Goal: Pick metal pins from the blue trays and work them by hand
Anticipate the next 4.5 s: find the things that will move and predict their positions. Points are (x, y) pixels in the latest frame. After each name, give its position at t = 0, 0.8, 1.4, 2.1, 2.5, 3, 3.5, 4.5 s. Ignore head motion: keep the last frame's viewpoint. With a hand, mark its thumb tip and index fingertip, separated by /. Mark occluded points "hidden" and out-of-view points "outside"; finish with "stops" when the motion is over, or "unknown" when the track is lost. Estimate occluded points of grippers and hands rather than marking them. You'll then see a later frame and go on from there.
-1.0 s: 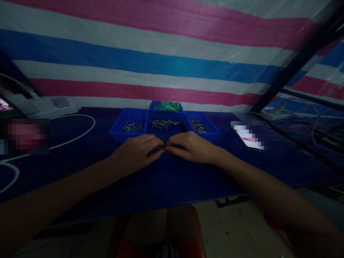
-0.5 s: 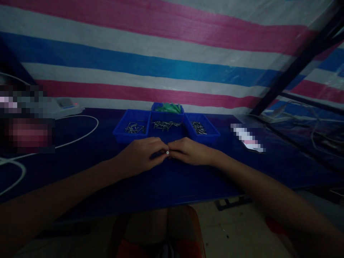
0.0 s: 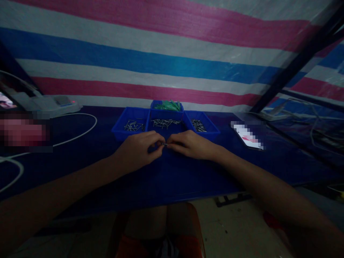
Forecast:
small metal pin: hidden hidden hidden hidden hidden hidden (163, 130) (165, 139)
left hand: (161, 148)/(163, 146) (164, 148)/(164, 147) (161, 144)/(161, 144) (163, 146)/(163, 144) (160, 144)/(161, 142) (138, 121)/(132, 116) (137, 120)/(131, 113) (149, 199)/(173, 183)
right hand: (169, 148)/(169, 149) (169, 148)/(170, 150) (171, 146)/(170, 147) (171, 146)/(170, 148) (166, 149)/(163, 147) (160, 147)/(161, 134) (166, 144)/(163, 136) (168, 142)/(164, 142)

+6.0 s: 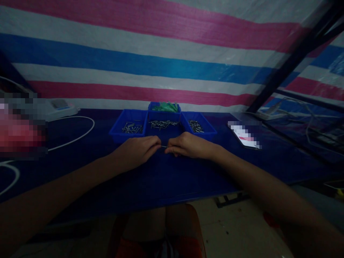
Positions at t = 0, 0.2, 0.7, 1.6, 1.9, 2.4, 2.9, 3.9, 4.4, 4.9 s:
left hand: (158, 147)/(159, 148) (158, 146)/(158, 147) (157, 146)/(157, 146) (160, 148)/(162, 147) (158, 151)/(160, 151) (158, 149)/(157, 148) (163, 155)/(166, 153) (158, 144)/(160, 143) (157, 147)/(157, 145) (162, 155)/(165, 152)
right hand: (166, 153)/(173, 155) (165, 151)/(175, 154) (168, 145)/(166, 143) (166, 150)/(166, 151) (166, 153)/(166, 151) (168, 149)/(167, 149) (167, 154)/(167, 154) (169, 143)/(168, 141) (168, 145)/(167, 144) (164, 155)/(163, 155)

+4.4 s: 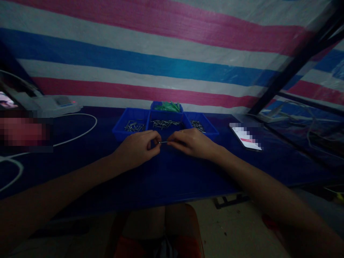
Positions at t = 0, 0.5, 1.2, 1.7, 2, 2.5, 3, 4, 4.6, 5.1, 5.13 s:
small metal pin: (163, 142) (167, 151) hidden hidden hidden hidden hidden hidden hidden hidden hidden
small metal pin: hidden hidden hidden (163, 132) (166, 137) (161, 150) (163, 147) (165, 146) (163, 147) (162, 151) (162, 151)
left hand: (159, 146)/(159, 144) (165, 154)/(167, 152) (140, 123)/(137, 123) (155, 138)/(156, 135) (161, 159)/(159, 159) (157, 151)/(155, 151) (158, 149)/(157, 148) (163, 148)/(165, 147) (159, 150)/(158, 150) (159, 153)/(153, 156) (159, 153)/(153, 156)
right hand: (170, 145)/(169, 143) (166, 154)/(165, 154) (161, 142)/(162, 131) (165, 141)/(164, 137) (167, 143)/(166, 140) (168, 156)/(166, 157) (168, 150)/(169, 151) (167, 149)/(169, 151) (168, 149)/(166, 146) (167, 156)/(167, 150) (167, 155)/(167, 150)

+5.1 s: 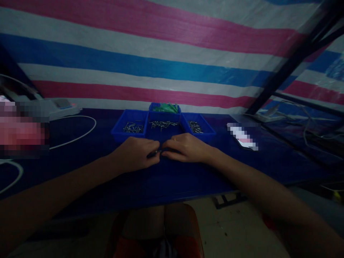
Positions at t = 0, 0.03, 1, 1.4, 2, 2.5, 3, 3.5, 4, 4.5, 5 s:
small metal pin: (160, 151) (160, 151) (163, 142) (164, 141) (164, 150) (164, 140) (164, 142) hidden hidden hidden hidden
left hand: (157, 153)/(151, 156) (157, 154)/(151, 156) (157, 145)/(156, 145) (157, 145)/(157, 145) (162, 150)/(163, 156) (161, 143)/(163, 143) (158, 142)/(158, 141) (158, 156)/(158, 155) (155, 153)/(155, 150) (155, 153)/(153, 151) (155, 155)/(153, 153)
right hand: (165, 156)/(164, 150) (165, 156)/(165, 151) (171, 146)/(170, 145) (170, 144)/(170, 145) (168, 156)/(164, 150) (171, 144)/(166, 142) (170, 145)/(169, 146) (191, 119)/(193, 117) (158, 148)/(158, 135) (160, 146)/(157, 137) (163, 142)/(162, 137)

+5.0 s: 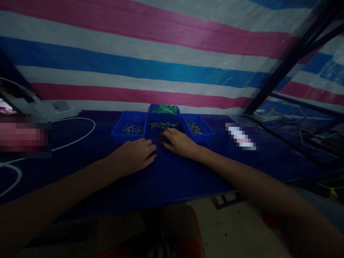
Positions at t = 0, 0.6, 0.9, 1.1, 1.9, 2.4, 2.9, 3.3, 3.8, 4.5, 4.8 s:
small metal pin: (160, 139) (160, 148) (161, 150) (161, 152) (161, 147) (160, 144) (159, 150) (162, 148) (162, 150) (160, 145) (162, 150)
left hand: (154, 156)/(152, 154) (156, 150)/(154, 150) (158, 153)/(158, 152) (160, 155)/(158, 153) (157, 150)/(157, 148) (156, 146)/(154, 145) (156, 154)/(154, 155) (159, 153)/(159, 151) (161, 154)/(160, 151) (156, 149)/(154, 148) (158, 154)/(159, 153)
right hand: (162, 143)/(160, 138) (164, 151)/(162, 151) (163, 154)/(164, 155) (162, 155)/(164, 157) (163, 151)/(164, 150) (163, 148)/(166, 147) (164, 150)/(166, 149) (164, 152)/(168, 153) (165, 152)/(168, 153) (166, 147)/(167, 148) (166, 150)/(165, 152)

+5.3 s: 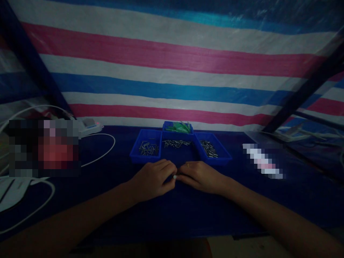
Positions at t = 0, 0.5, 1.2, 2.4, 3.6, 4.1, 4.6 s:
small metal pin: (175, 176) (178, 173) (177, 168) (181, 180) (184, 179) hidden hidden
left hand: (173, 177)/(175, 176) (176, 175)/(173, 175) (173, 173)/(173, 173) (178, 185)/(173, 189) (179, 187)/(181, 186) (150, 145)/(147, 144) (169, 200)/(168, 198)
right hand: (179, 178)/(181, 179) (181, 177)/(181, 178) (184, 171)/(182, 171) (184, 184)/(180, 183) (191, 177)/(183, 175) (182, 171)/(175, 163) (176, 151)/(174, 151)

